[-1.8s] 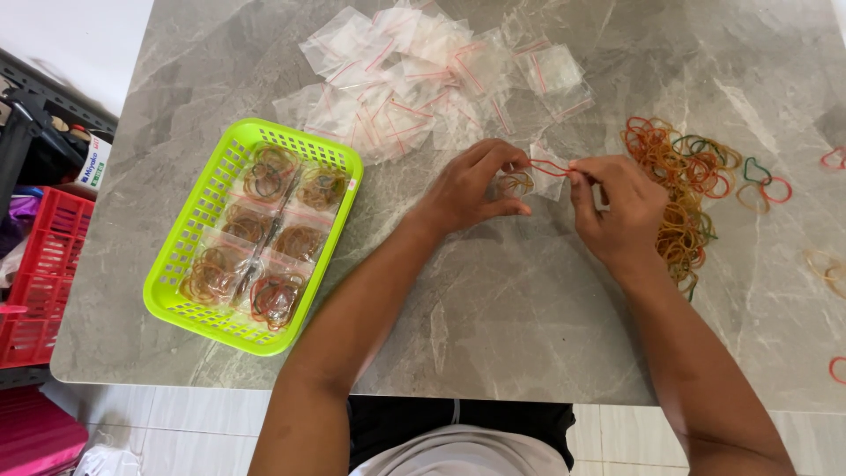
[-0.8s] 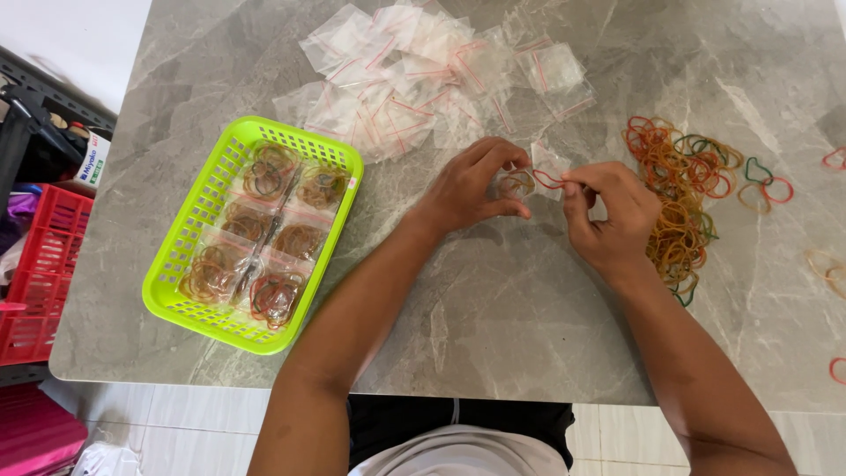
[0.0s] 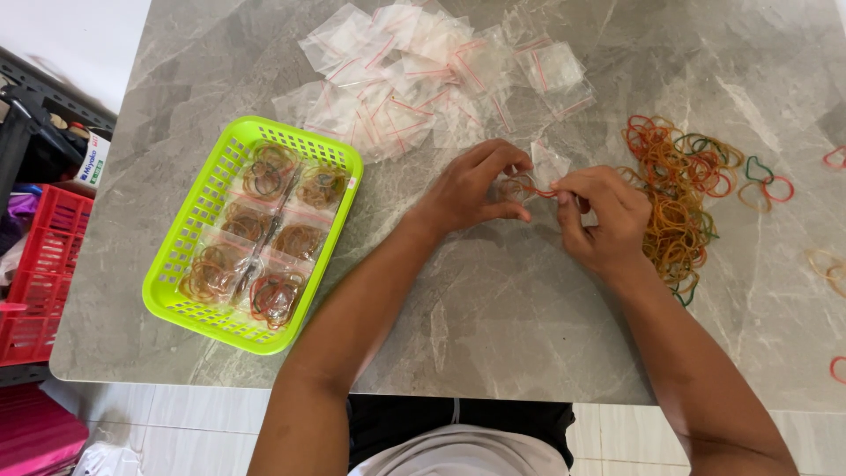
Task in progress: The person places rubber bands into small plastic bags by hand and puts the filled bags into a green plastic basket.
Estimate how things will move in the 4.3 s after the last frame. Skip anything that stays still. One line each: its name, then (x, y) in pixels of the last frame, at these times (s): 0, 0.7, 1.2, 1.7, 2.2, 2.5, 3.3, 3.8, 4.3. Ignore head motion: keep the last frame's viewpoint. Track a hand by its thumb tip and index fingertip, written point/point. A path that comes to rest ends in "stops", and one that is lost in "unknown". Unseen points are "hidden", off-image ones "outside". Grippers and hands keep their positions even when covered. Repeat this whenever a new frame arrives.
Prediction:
red rubber band: (539, 189) (529, 185) (529, 189) (524, 192) (519, 193) hidden hidden hidden hidden
right hand: (560, 184)/(552, 185) (552, 181)/(543, 182) (552, 180)/(540, 181) (542, 184)/(533, 188) (525, 207)/(521, 195) (519, 224)/(512, 200) (512, 221)/(512, 196) (512, 231)/(520, 183) (551, 196)/(557, 174)

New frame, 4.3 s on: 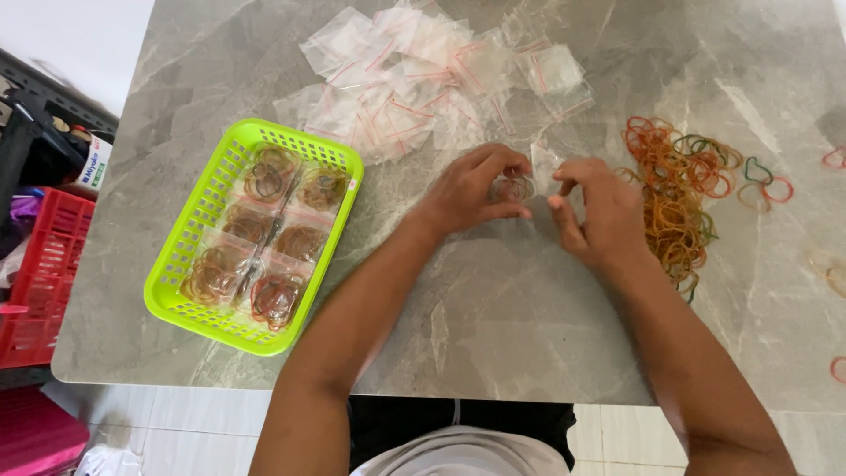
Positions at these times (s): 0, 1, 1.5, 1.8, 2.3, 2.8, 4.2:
red rubber band: hidden hidden (613, 155) (557, 160) (553, 170) (542, 184) (516, 187)
right hand: (550, 196)/(556, 175) (623, 165)/(631, 159) (618, 153)/(620, 152) (578, 165)/(577, 161) (578, 169)/(575, 166) (564, 176)/(562, 170) (553, 180)/(552, 153)

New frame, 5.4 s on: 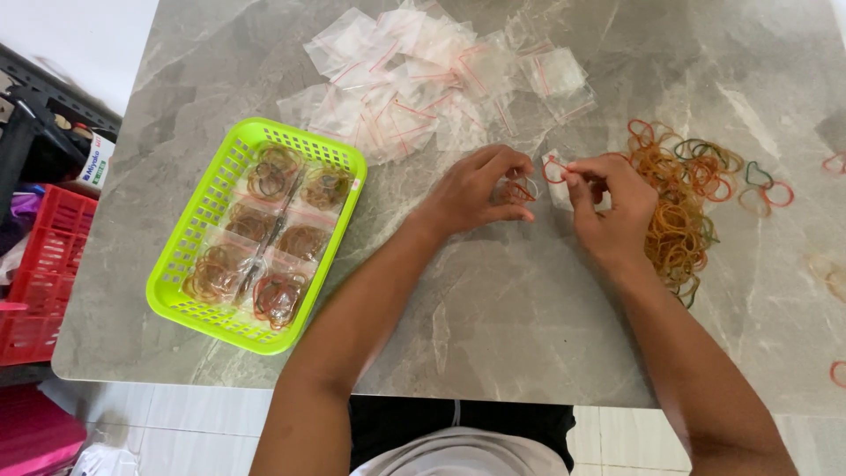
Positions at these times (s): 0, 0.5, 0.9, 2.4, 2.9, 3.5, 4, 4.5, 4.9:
red rubber band: (555, 172) (522, 192) (516, 192) hidden hidden hidden hidden hidden hidden
right hand: (565, 170)/(567, 166) (534, 192)/(532, 193) (538, 199)/(522, 198) (532, 200)/(524, 191) (533, 198)/(527, 184) (528, 207)/(523, 186) (553, 197)/(554, 161) (610, 180)/(628, 153) (626, 170)/(629, 170)

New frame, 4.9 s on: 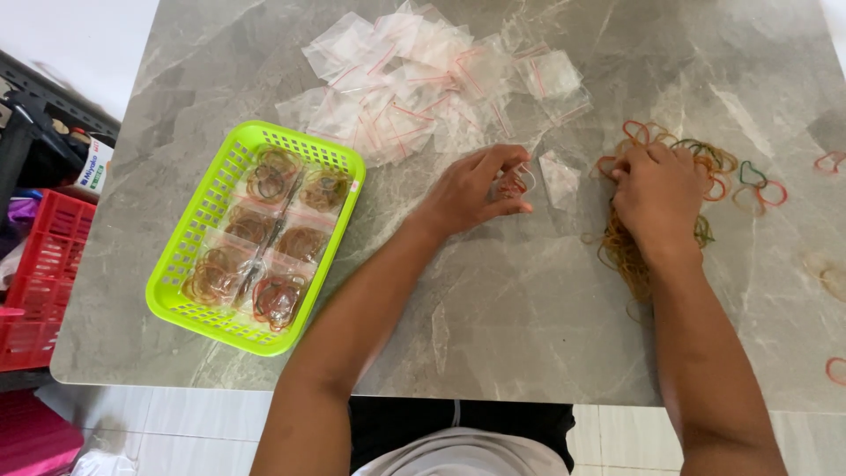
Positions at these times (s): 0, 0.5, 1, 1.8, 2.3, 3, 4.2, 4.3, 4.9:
orange rubber band: (609, 167) (606, 168) (601, 170) (556, 172) (520, 191) hidden hidden hidden hidden
right hand: (623, 170)/(625, 170) (610, 153)/(629, 158) (609, 157)/(615, 160) (560, 171)/(568, 173) (535, 193)/(530, 197) (533, 205)/(518, 200) (523, 212)/(513, 196) (521, 216)/(511, 194) (534, 211)/(518, 195)

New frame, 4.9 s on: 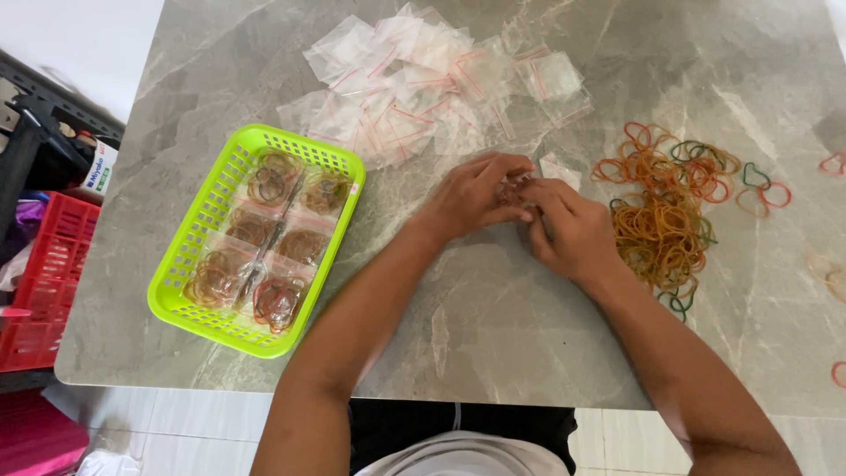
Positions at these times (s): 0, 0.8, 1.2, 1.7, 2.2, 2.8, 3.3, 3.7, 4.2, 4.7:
small clear zip bag with rubber bands: (513, 192) (514, 190) (515, 190) (515, 192) (516, 191) (525, 187) (530, 185) (523, 182) (523, 176) (518, 173)
left hand: (537, 216)/(533, 165) (536, 216)/(532, 163) (535, 215)/(532, 164) (537, 215)/(534, 163) (534, 213)/(533, 162) (534, 217)/(534, 161) (521, 187)/(532, 168) (530, 200)/(535, 167) (511, 171)/(515, 160) (506, 156)/(508, 153)
right hand: (533, 213)/(517, 197) (530, 215)/(525, 188) (535, 212)/(532, 186) (527, 220)/(525, 175) (532, 209)/(532, 167) (536, 199)/(551, 159) (534, 190)/(554, 156) (543, 180)/(553, 178) (553, 175)/(562, 173) (545, 182)/(554, 179)

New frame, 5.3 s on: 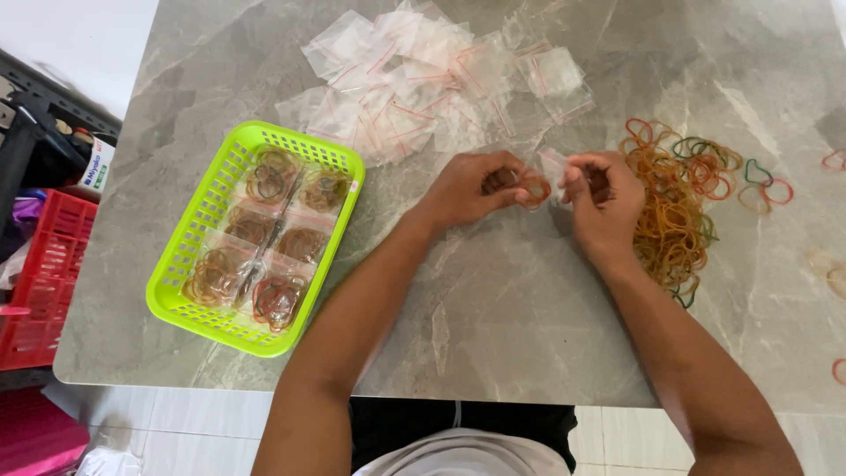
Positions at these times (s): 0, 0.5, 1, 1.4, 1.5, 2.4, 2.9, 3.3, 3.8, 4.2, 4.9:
small clear zip bag with rubber bands: (531, 186) (527, 188) (526, 191) (524, 194) (523, 195) (525, 202) (526, 202) (524, 202) (523, 202) (525, 200) (520, 208)
left hand: (527, 192)/(523, 173) (521, 185)/(515, 175) (516, 175)/(513, 165) (515, 169)/(511, 163) (514, 167)/(509, 162) (512, 171)/(509, 164) (511, 177)/(510, 171) (511, 177)/(510, 171) (510, 176)/(508, 171) (511, 174)/(509, 168) (516, 182)/(512, 174)
right hand: (571, 163)/(573, 161) (558, 170)/(564, 160) (561, 172)/(569, 163) (560, 175)/(568, 164) (559, 176)/(567, 164) (555, 174)/(558, 180) (555, 173)/(558, 179) (552, 176)/(555, 180) (549, 179)/(555, 184) (553, 178)/(558, 182) (542, 187)/(548, 188)

